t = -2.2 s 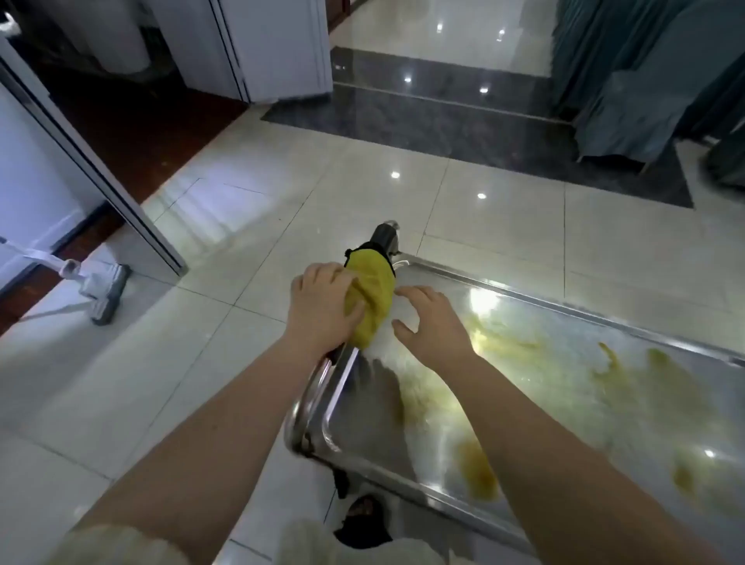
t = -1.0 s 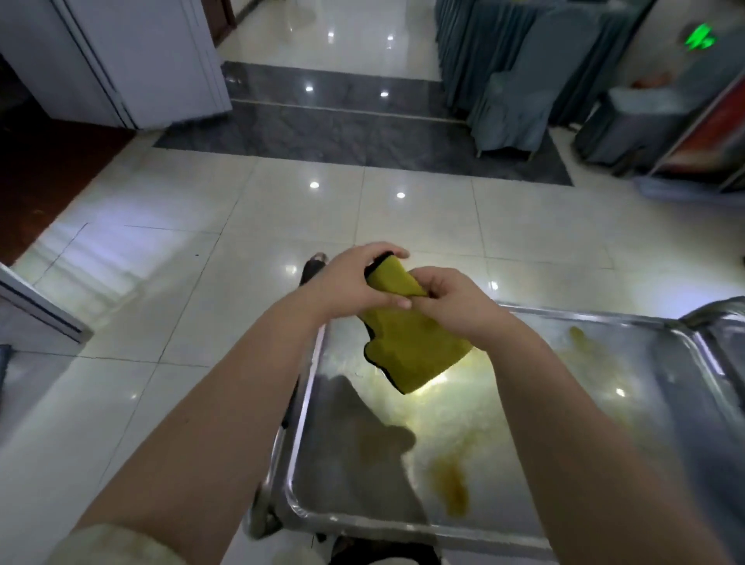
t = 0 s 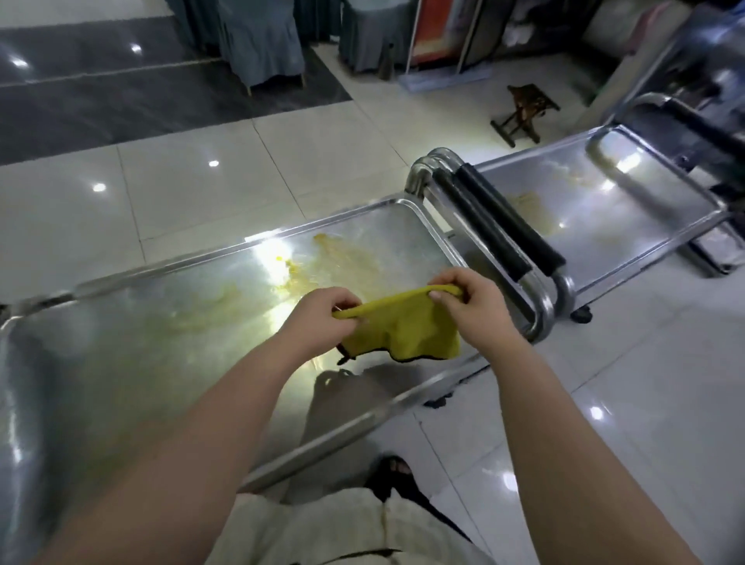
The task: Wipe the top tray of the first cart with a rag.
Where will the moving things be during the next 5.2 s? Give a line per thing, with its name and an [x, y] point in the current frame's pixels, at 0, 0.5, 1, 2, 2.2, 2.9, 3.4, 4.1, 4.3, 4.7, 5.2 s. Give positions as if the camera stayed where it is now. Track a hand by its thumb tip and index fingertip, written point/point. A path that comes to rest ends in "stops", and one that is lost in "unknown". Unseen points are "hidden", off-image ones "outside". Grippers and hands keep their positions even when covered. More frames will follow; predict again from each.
yellow rag with black trim: [403, 324] [452, 338] [435, 304] [377, 226] [396, 276] [404, 244] [363, 274] [369, 327] [323, 255] [384, 356] [300, 258]
left hand: [360, 321]/[365, 315] [408, 326]/[397, 310] [348, 301]/[337, 279] [341, 295]/[328, 273] [340, 294]/[328, 272] [342, 294]/[329, 273] [313, 284]/[299, 267] [290, 300]/[281, 277] [286, 299]/[274, 278] [287, 300]/[275, 278] [228, 309]/[217, 288]
right hand: [430, 293]/[430, 288] [465, 315]/[455, 288] [405, 314]/[401, 287] [347, 232]/[348, 212] [370, 290]/[363, 267] [383, 247]/[380, 229] [337, 282]/[324, 264] [347, 346]/[328, 329] [296, 256]/[290, 237] [362, 380]/[344, 356] [273, 256]/[271, 236]

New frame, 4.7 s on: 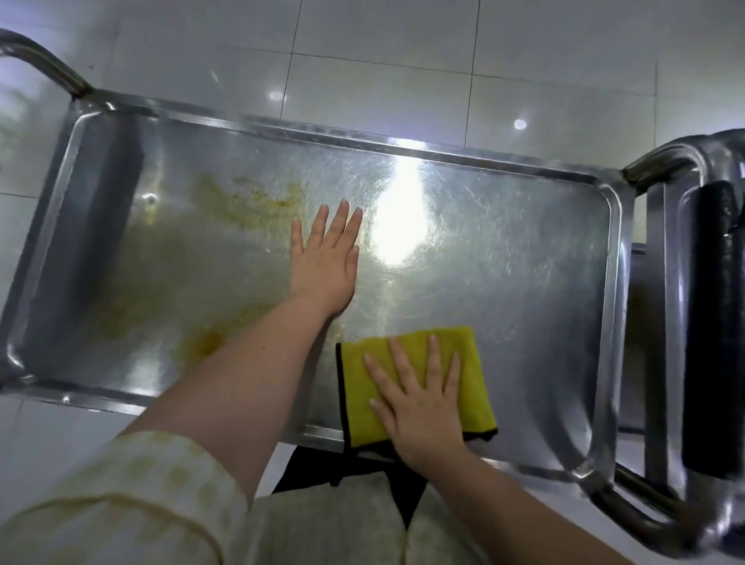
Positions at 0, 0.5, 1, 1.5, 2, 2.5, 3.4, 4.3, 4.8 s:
yellow rag with black trim: [414, 388] [398, 196] [309, 386] [360, 185] [301, 374] [282, 337] [253, 360] [376, 224] [233, 192]
left hand: [350, 245]/[352, 208] [280, 218]/[283, 183] [276, 220]/[282, 185] [270, 218]/[277, 182] [272, 219]/[280, 184] [203, 204]/[207, 166] [202, 203]/[208, 168] [184, 198]/[189, 163] [180, 198]/[188, 164]
right hand: [372, 396]/[372, 354] [364, 177]/[380, 145] [268, 384]/[281, 344] [323, 167]/[340, 137] [262, 377]/[274, 335] [239, 336]/[260, 297] [209, 368]/[225, 325] [338, 215]/[365, 178] [191, 177]/[207, 144]

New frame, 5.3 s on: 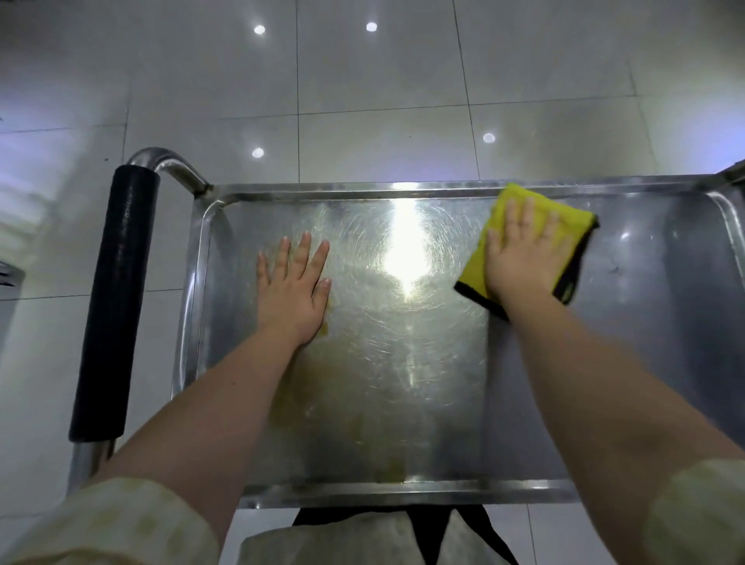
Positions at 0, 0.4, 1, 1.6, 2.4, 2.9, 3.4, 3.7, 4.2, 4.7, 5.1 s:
yellow rag with black trim: [526, 252] [441, 255] [387, 324] [463, 339] [524, 373] [401, 430] [557, 435] [407, 424] [338, 425] [305, 403] [316, 408]
left hand: [323, 275]/[320, 241] [323, 275]/[320, 241] [317, 280]/[317, 245] [324, 278]/[320, 243] [304, 357]/[301, 321] [302, 358]/[298, 321] [303, 362]/[300, 324] [299, 361]/[297, 323] [381, 425]/[378, 377] [356, 388]/[341, 344] [363, 395]/[356, 351]
right hand: [493, 229]/[515, 202] [402, 251]/[408, 216] [341, 329]/[341, 289] [419, 323]/[439, 285] [486, 364]/[498, 320] [352, 425]/[365, 381] [516, 411]/[541, 374] [362, 401]/[384, 361] [414, 379]/[420, 341] [433, 367]/[439, 324] [438, 365]/[438, 325]

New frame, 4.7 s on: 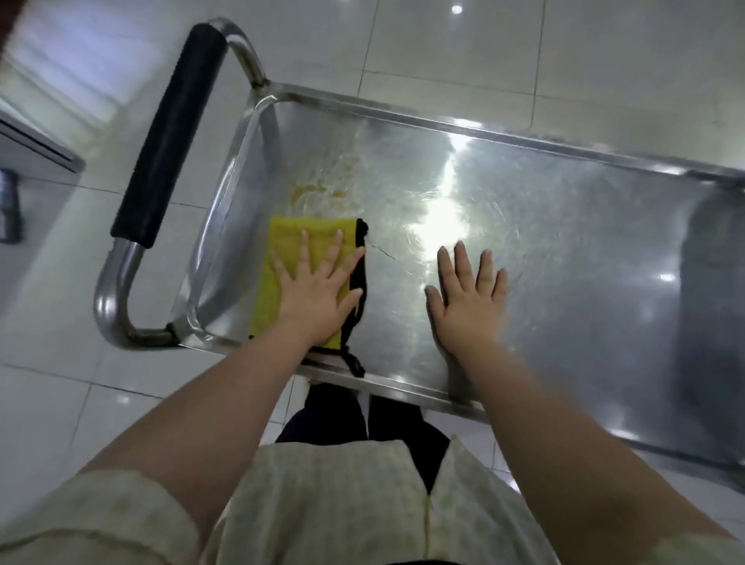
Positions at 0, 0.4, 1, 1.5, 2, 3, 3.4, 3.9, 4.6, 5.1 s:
yellow rag with black trim: [311, 283] [320, 291] [352, 283] [246, 246] [333, 171] [405, 162] [313, 138] [507, 192] [505, 256] [298, 249]
left hand: [358, 283]/[355, 242] [363, 291]/[366, 251] [403, 291]/[404, 248] [293, 245]/[281, 207] [379, 174]/[374, 138] [447, 172]/[451, 139] [359, 131]/[337, 105] [552, 202]/[549, 166] [557, 271]/[552, 228] [342, 257]/[323, 214]
right hand: [433, 285]/[448, 249] [437, 285]/[447, 251] [420, 268]/[433, 236] [419, 234]/[433, 203] [422, 220]/[442, 188] [451, 223]/[468, 195] [561, 223]/[584, 197] [575, 228]/[592, 199] stops

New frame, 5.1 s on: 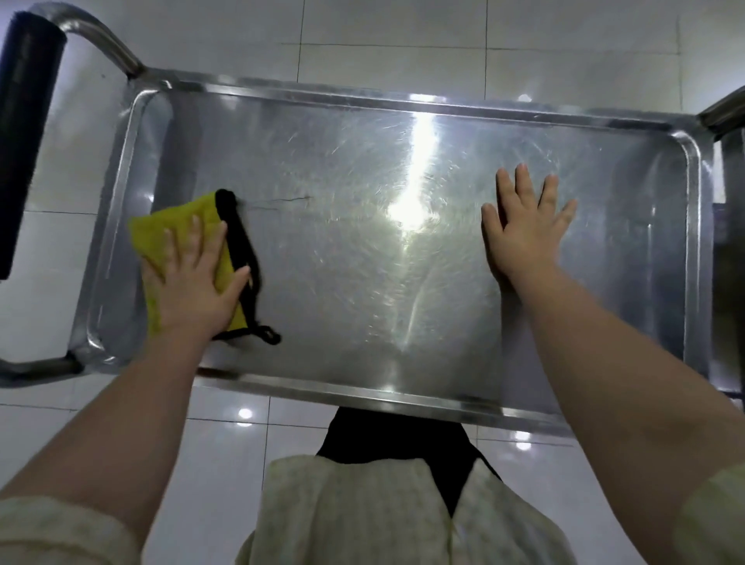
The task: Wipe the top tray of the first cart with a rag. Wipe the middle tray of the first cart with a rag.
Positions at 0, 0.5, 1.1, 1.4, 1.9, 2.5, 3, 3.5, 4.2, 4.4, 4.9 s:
yellow rag with black trim: [194, 268] [207, 278] [503, 324] [505, 327] [550, 309] [626, 242] [624, 185] [497, 344] [507, 371] [487, 363] outside
left hand: [247, 269]/[221, 225] [264, 277]/[238, 236] [548, 322]/[545, 274] [432, 270]/[428, 233] [432, 270]/[427, 233] [433, 270]/[430, 234] [433, 268]/[430, 231] [433, 265]/[434, 228] [479, 372]/[463, 351] [426, 362]/[434, 355] [294, 561]/[328, 505]
right hand: [491, 206]/[506, 172] [532, 337]/[564, 302] [591, 328]/[599, 289] [459, 319]/[469, 277] [502, 290]/[514, 250] [585, 212]/[616, 180] [588, 159]/[608, 125] [450, 349]/[450, 308] [510, 333]/[500, 325] [554, 351]/[542, 342] outside

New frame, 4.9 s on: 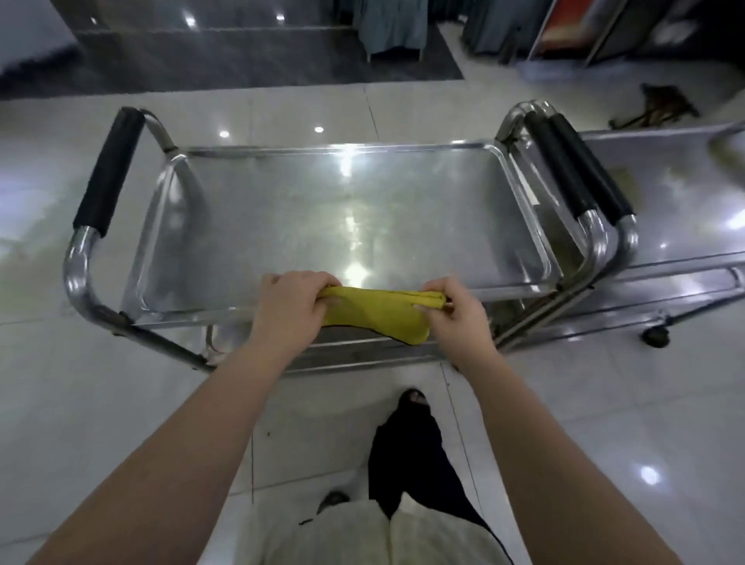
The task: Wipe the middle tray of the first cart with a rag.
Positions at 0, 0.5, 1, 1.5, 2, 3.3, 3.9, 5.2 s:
yellow rag with black trim: [380, 313] [418, 402] [432, 372] [431, 320] [464, 305] [466, 287] [449, 278] [413, 273]
left hand: [328, 294]/[340, 288] [391, 404]/[399, 393] [420, 374]/[426, 362] [396, 300]/[399, 290] [380, 289]/[378, 273] [373, 288]/[370, 271] [375, 287]/[372, 270] [371, 267]/[367, 251]
right hand: [426, 308]/[420, 292] [447, 411]/[435, 393] [456, 367]/[450, 364] [423, 307]/[439, 291] [441, 296]/[457, 280] [448, 277]/[458, 264] [432, 269]/[440, 255] [394, 265]/[400, 250]

